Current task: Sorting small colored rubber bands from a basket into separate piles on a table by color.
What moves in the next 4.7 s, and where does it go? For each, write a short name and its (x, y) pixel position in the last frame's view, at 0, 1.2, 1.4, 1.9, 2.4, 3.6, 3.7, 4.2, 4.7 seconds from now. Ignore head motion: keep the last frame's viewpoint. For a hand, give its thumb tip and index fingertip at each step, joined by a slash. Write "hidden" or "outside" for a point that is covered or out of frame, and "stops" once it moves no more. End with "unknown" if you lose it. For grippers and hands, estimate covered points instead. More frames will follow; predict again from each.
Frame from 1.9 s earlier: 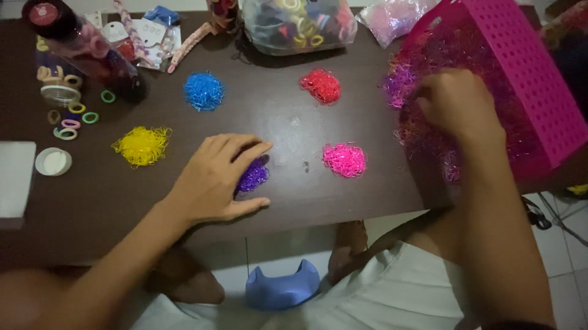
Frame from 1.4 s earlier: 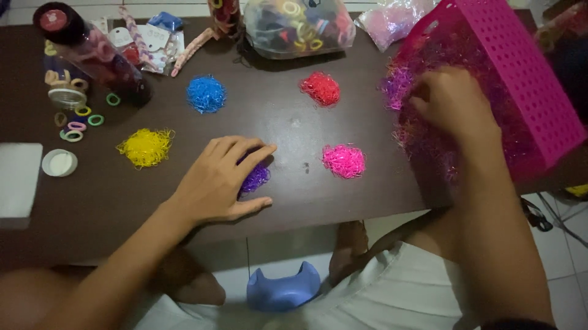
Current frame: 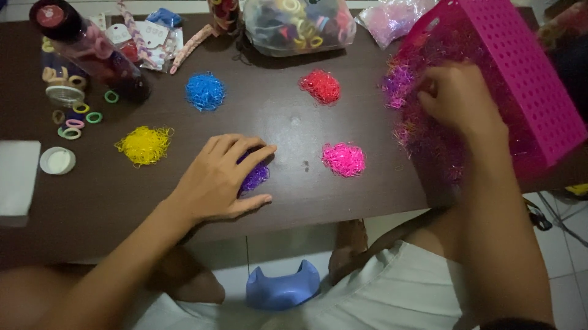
small rubber band: hidden (386, 108) (386, 107) (309, 153) (277, 132) hidden hidden hidden hidden
left hand: (271, 199)/(273, 150) (278, 179)/(273, 134) (277, 174)/(273, 132) (306, 151)/(307, 151) (278, 132)/(279, 133) (259, 131)/(259, 131) stops
right hand: (425, 93)/(418, 87) (394, 115)/(388, 105) (392, 109)/(391, 109) (309, 153)/(312, 151) (327, 132)/(327, 118) (397, 101)/(391, 93) (399, 99)/(395, 93) (393, 102)/(394, 95) (393, 98)/(389, 91)

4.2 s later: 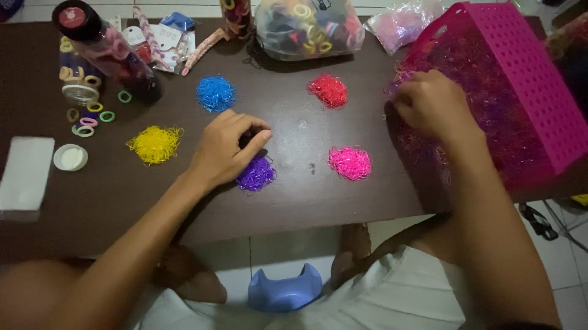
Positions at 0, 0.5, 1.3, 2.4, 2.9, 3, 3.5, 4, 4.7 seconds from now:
small red rubber band: hidden (394, 100) (407, 74) (337, 87) hidden hidden hidden hidden hidden
right hand: (400, 108)/(401, 101) (400, 103)/(396, 97) (412, 72)/(413, 73) (347, 96)/(339, 84) (387, 93)/(383, 80) (410, 93)/(401, 82) (415, 111)/(399, 108) (392, 114)/(396, 110) (389, 113)/(382, 107)

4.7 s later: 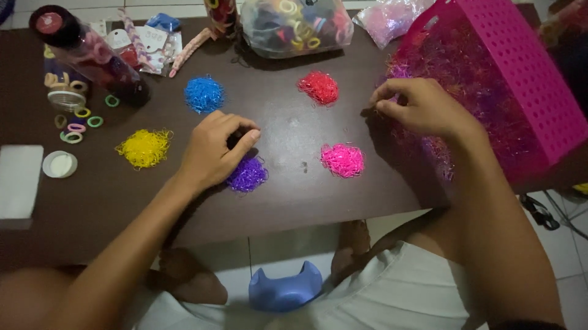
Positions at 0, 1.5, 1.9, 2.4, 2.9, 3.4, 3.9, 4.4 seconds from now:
small red rubber band: hidden hidden hidden (397, 97) (337, 110) (328, 106) hidden hidden
small yellow rubber band: hidden hidden hidden hidden hidden hidden (390, 103) (329, 135)
left hand: (257, 131)/(256, 130) (271, 182)/(272, 151) (271, 180)/(271, 151) (272, 181)/(270, 152) (270, 182)/(267, 145) (270, 182)/(270, 145) (268, 180)/(268, 139) (267, 168)/(267, 144)
right hand: (379, 107)/(372, 101) (423, 93)/(417, 87) (400, 110)/(397, 101) (399, 103)/(402, 96) (343, 117)/(338, 108) (341, 120)/(330, 110) (398, 103)/(389, 100) (333, 137)/(331, 129)

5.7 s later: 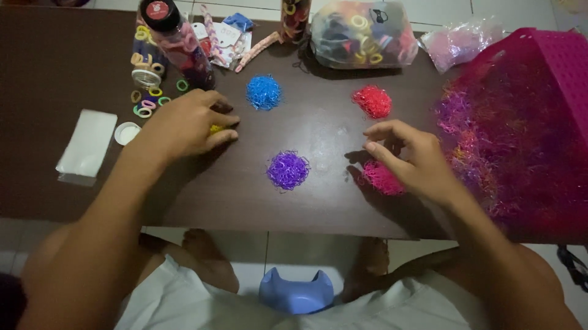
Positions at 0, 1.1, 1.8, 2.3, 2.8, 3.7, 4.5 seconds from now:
left hand: (233, 136)/(233, 125) (236, 128)/(226, 99) (218, 144)/(219, 114) (324, 188)/(330, 157) (319, 173)/(320, 164) stops
right hand: (367, 148)/(366, 135) (472, 111)/(448, 103) (445, 136)/(448, 133) (481, 120)/(470, 112) (474, 111)/(472, 102) (495, 107)/(490, 101) (445, 86)/(450, 86)

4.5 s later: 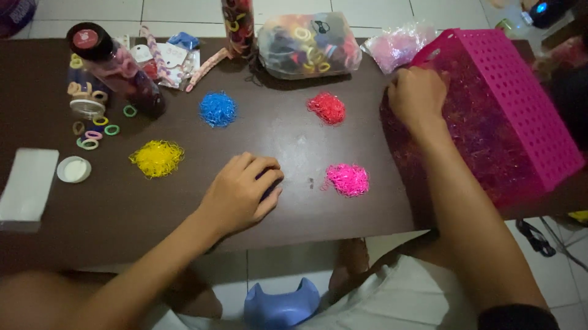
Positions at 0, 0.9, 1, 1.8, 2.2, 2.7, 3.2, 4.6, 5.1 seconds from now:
small blue rubber band: hidden hidden hidden (387, 110) (325, 161) (246, 126) (219, 110) hidden hidden
left hand: (281, 186)/(280, 177) (282, 186)/(281, 177) (282, 186)/(281, 177) (280, 186)/(281, 177) (298, 182)/(300, 155) (244, 124)/(242, 129) (218, 111)/(220, 113) (307, 241)/(310, 235) (307, 243)/(309, 236)
right hand: (393, 86)/(397, 86) (390, 113)/(384, 99) (389, 113)/(385, 100) (389, 117)/(389, 113) (332, 166)/(325, 160) (315, 170)/(313, 153) (328, 159)/(328, 150) (411, 134)/(411, 128) (436, 107)/(422, 101)

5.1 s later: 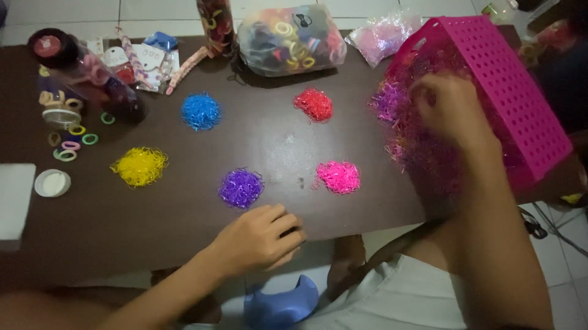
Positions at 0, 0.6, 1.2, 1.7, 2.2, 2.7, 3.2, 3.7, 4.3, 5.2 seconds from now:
small blue rubber band: hidden hidden hidden hidden hidden (368, 128) (289, 192) (194, 99) hidden hidden
left hand: (298, 245)/(300, 238) (296, 248)/(299, 238) (297, 243)/(299, 236) (298, 243)/(299, 237) (298, 247)/(300, 236) (296, 247)/(297, 237) (285, 196)/(287, 193) (188, 105)/(193, 101) (225, 115)/(207, 81) (223, 97)/(217, 97)
right hand: (423, 99)/(409, 93) (404, 122)/(401, 118) (372, 132)/(367, 121) (384, 124)/(378, 115) (385, 111)/(365, 115) (371, 126)/(377, 127) (293, 194)/(290, 187) (318, 162)/(315, 152) (321, 159)/(320, 151) (338, 136)/(343, 131)

